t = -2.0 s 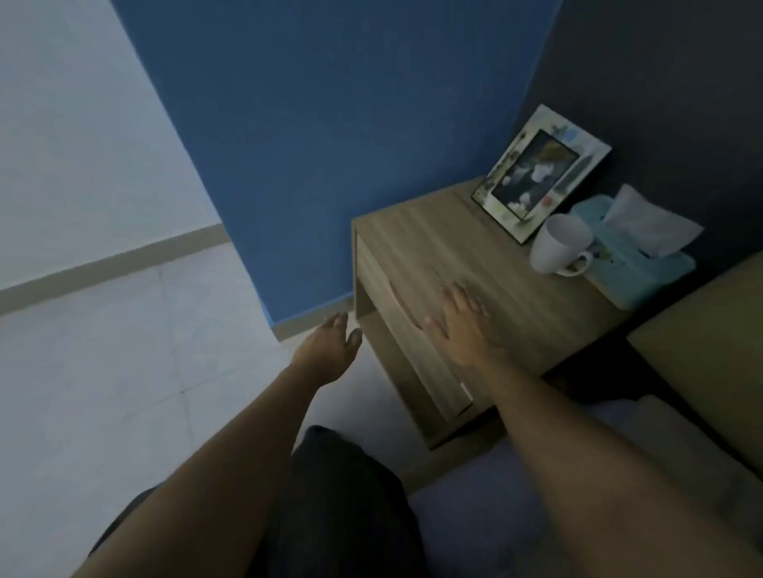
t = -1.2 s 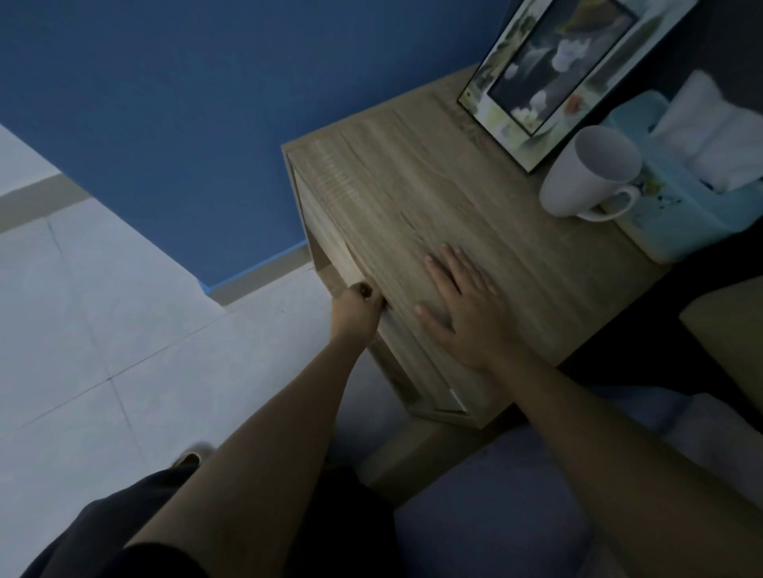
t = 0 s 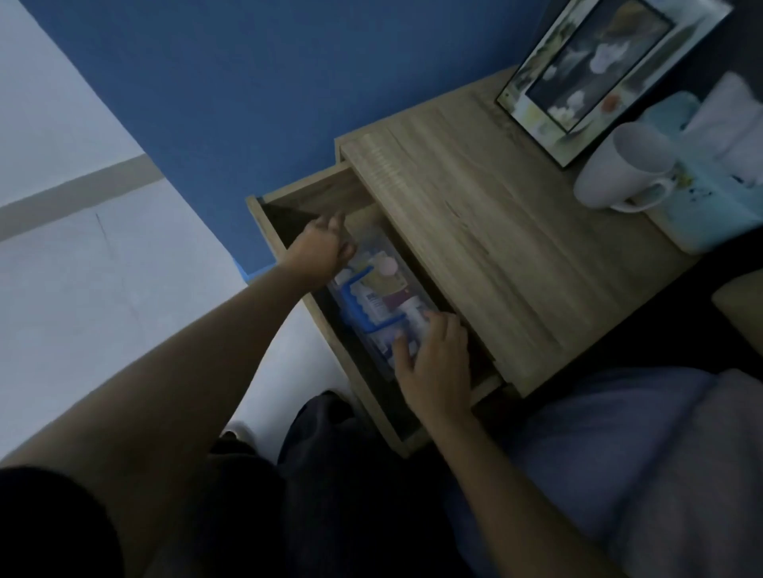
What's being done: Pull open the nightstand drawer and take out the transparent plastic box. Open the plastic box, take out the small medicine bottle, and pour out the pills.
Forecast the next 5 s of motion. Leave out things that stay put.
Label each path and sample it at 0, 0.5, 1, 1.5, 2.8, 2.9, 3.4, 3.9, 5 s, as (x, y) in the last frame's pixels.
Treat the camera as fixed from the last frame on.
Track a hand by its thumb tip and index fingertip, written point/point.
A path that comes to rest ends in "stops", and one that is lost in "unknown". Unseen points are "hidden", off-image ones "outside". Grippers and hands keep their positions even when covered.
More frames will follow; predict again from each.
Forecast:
transparent plastic box with blue handle: (381, 298) (385, 299) (380, 291) (379, 250) (463, 145) (461, 145) (461, 148) (462, 146) (462, 155)
pink bottle cap: (387, 266) (383, 266) (378, 259) (374, 198) (442, 107) stops
left hand: (356, 239)/(340, 211) (359, 260)/(338, 250) (351, 252)/(335, 240) (336, 176)/(302, 165) (417, 145)/(377, 170) (454, 169)/(429, 197) (451, 194)/(455, 207) (383, 160)/(362, 131) (381, 142)/(376, 124)
right hand: (397, 330)/(422, 310) (375, 331)/(450, 327) (364, 330)/(438, 328) (376, 292)/(459, 284) (519, 152)/(566, 120) (515, 152)/(534, 120) (512, 158)/(513, 126) (496, 189)/(513, 122) (543, 46)/outside

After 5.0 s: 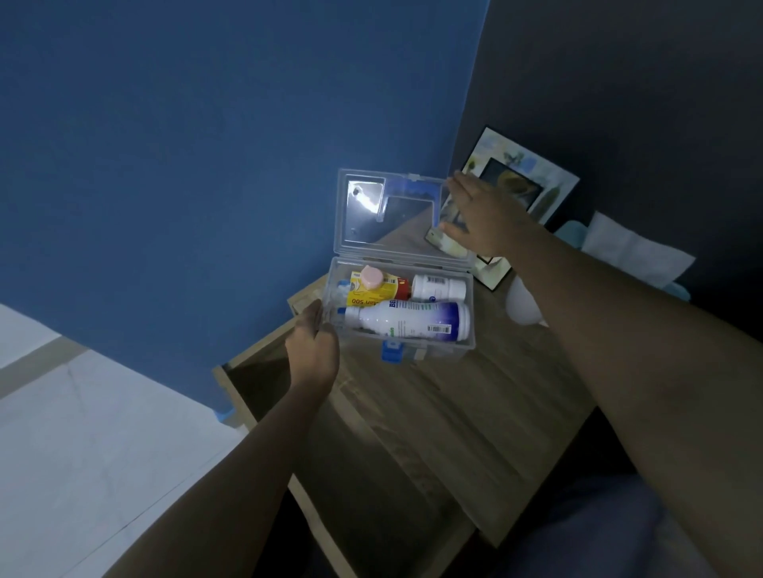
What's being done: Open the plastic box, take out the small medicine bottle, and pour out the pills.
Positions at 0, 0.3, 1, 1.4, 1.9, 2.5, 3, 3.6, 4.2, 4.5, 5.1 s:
transparent plastic box with blue handle: (399, 304) (399, 305) (400, 308) (399, 307) (411, 315) stops
small clear medicine bottle: (371, 281) (371, 281) (372, 281) (369, 281) (412, 325) (541, 475) (547, 512) (540, 511) (572, 510) (531, 463) (480, 431)
pink bottle cap: (371, 277) (371, 277) (372, 279) (369, 278) (410, 320) (527, 454) (535, 486) (529, 492) (558, 483) (528, 447) (441, 422)
left hand: (322, 320)/(318, 299) (322, 322)/(316, 298) (321, 327)/(316, 299) (320, 326)/(315, 298) (381, 325)/(379, 307) (554, 479)/(511, 443) (561, 516)/(503, 475) (552, 484)/(502, 468) (602, 517)/(540, 459) (546, 442)/(495, 453) (449, 435)/(439, 415)
right hand: (443, 223)/(452, 178) (443, 223)/(454, 182) (385, 282)/(366, 265) (377, 276)/(362, 262) (409, 346)/(414, 290) (498, 487)/(523, 385) (522, 507)/(526, 435) (516, 506)/(539, 437) (542, 499)/(562, 438) (517, 474)/(540, 433) (474, 445)/(484, 426)

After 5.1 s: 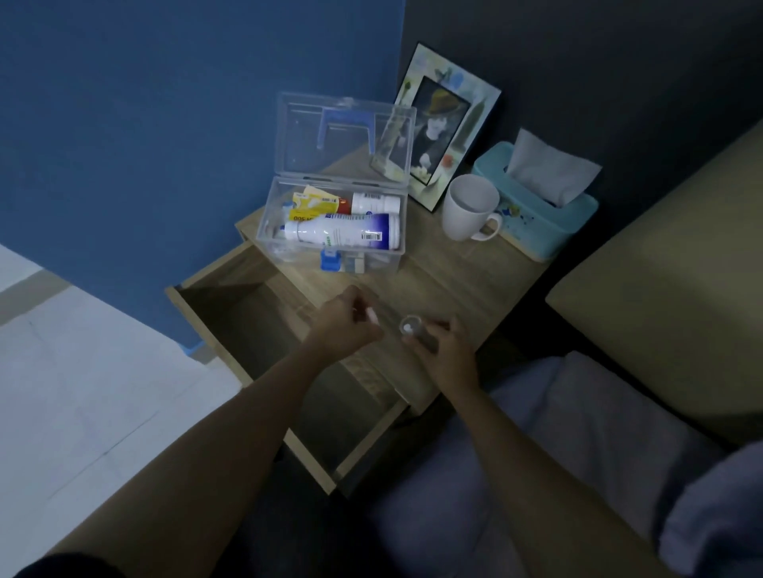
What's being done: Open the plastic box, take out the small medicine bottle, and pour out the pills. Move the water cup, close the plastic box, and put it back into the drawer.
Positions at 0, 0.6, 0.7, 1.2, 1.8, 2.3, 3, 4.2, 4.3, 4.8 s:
pink bottle cap: (372, 316) (389, 317) stops
white mug: (470, 207) (470, 207) (470, 207) (470, 207) (470, 207) (468, 205) (446, 256) (446, 266) stops
left hand: (379, 325)/(371, 311) (390, 322)/(389, 298) (391, 322)/(389, 297) (381, 321)/(376, 283) (376, 313)/(364, 282) (376, 313)/(364, 281) (375, 313)/(365, 283) (337, 268)/(320, 233) (317, 239)/(298, 206) (287, 207)/(256, 198)
right hand: (405, 338)/(417, 325) (409, 338)/(422, 318) (408, 339)/(422, 318) (409, 336)/(428, 315) (498, 243)/(506, 245) (508, 207)/(489, 215) (479, 263)/(468, 268) (492, 195)/(486, 204) (457, 158)/(456, 170) (398, 142)/(425, 133)

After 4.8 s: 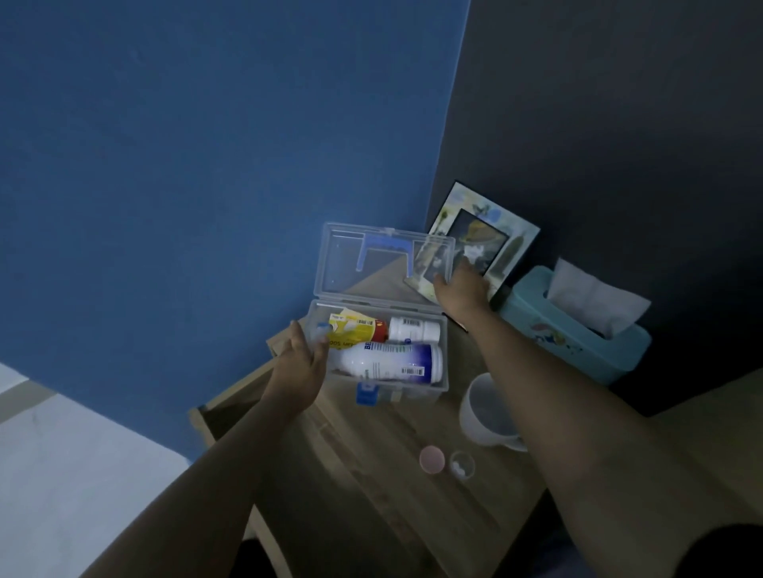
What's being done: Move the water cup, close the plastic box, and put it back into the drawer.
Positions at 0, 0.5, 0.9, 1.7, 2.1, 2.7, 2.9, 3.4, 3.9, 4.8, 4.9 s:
left hand: (326, 336)/(293, 321) (322, 335)/(302, 321) (278, 317)/(298, 330) (318, 327)/(321, 334) (317, 327)/(320, 333) (351, 398)/(363, 394) (363, 409)/(367, 385) (359, 399)/(366, 393) (358, 386)/(366, 399) (345, 397)/(347, 407) (314, 393)/(319, 399)
right hand: (438, 270)/(463, 260) (436, 250)/(446, 233) (433, 305)/(437, 280) (383, 358)/(385, 322) (369, 364)/(377, 311) (373, 354)/(377, 312) (374, 354)/(377, 312) (373, 355)/(378, 311) (367, 376)/(377, 313) (367, 372)/(380, 310) (371, 359)/(385, 306)

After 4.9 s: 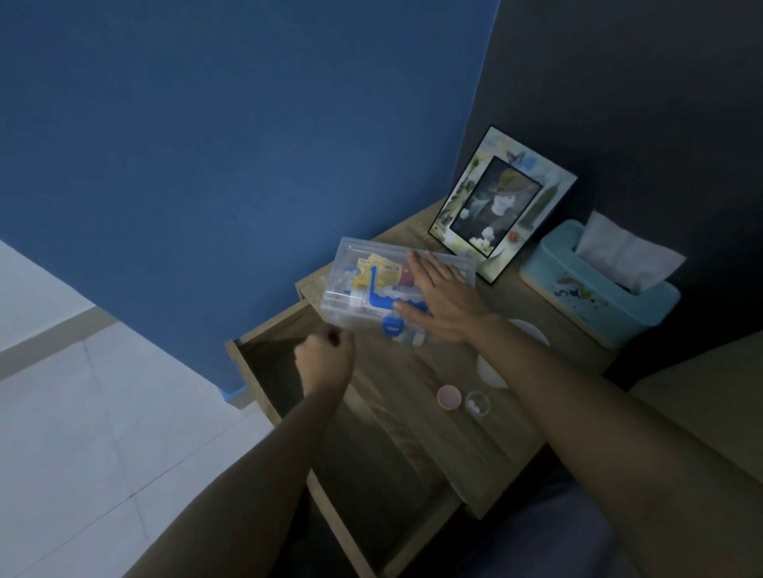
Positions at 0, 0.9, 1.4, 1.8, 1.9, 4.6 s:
transparent plastic box with blue handle: (398, 290) (390, 285) (336, 329) (342, 436) (344, 429) (333, 422)
left hand: (341, 330)/(346, 336) (334, 257)/(330, 285) (252, 264)/(253, 286) (279, 368)/(280, 374) (287, 363)/(288, 362) (292, 360)/(290, 367)
right hand: (396, 301)/(411, 252) (409, 261)/(454, 247) (347, 351)/(456, 304) (343, 497)/(442, 442) (344, 490)/(434, 444) (334, 470)/(397, 450)

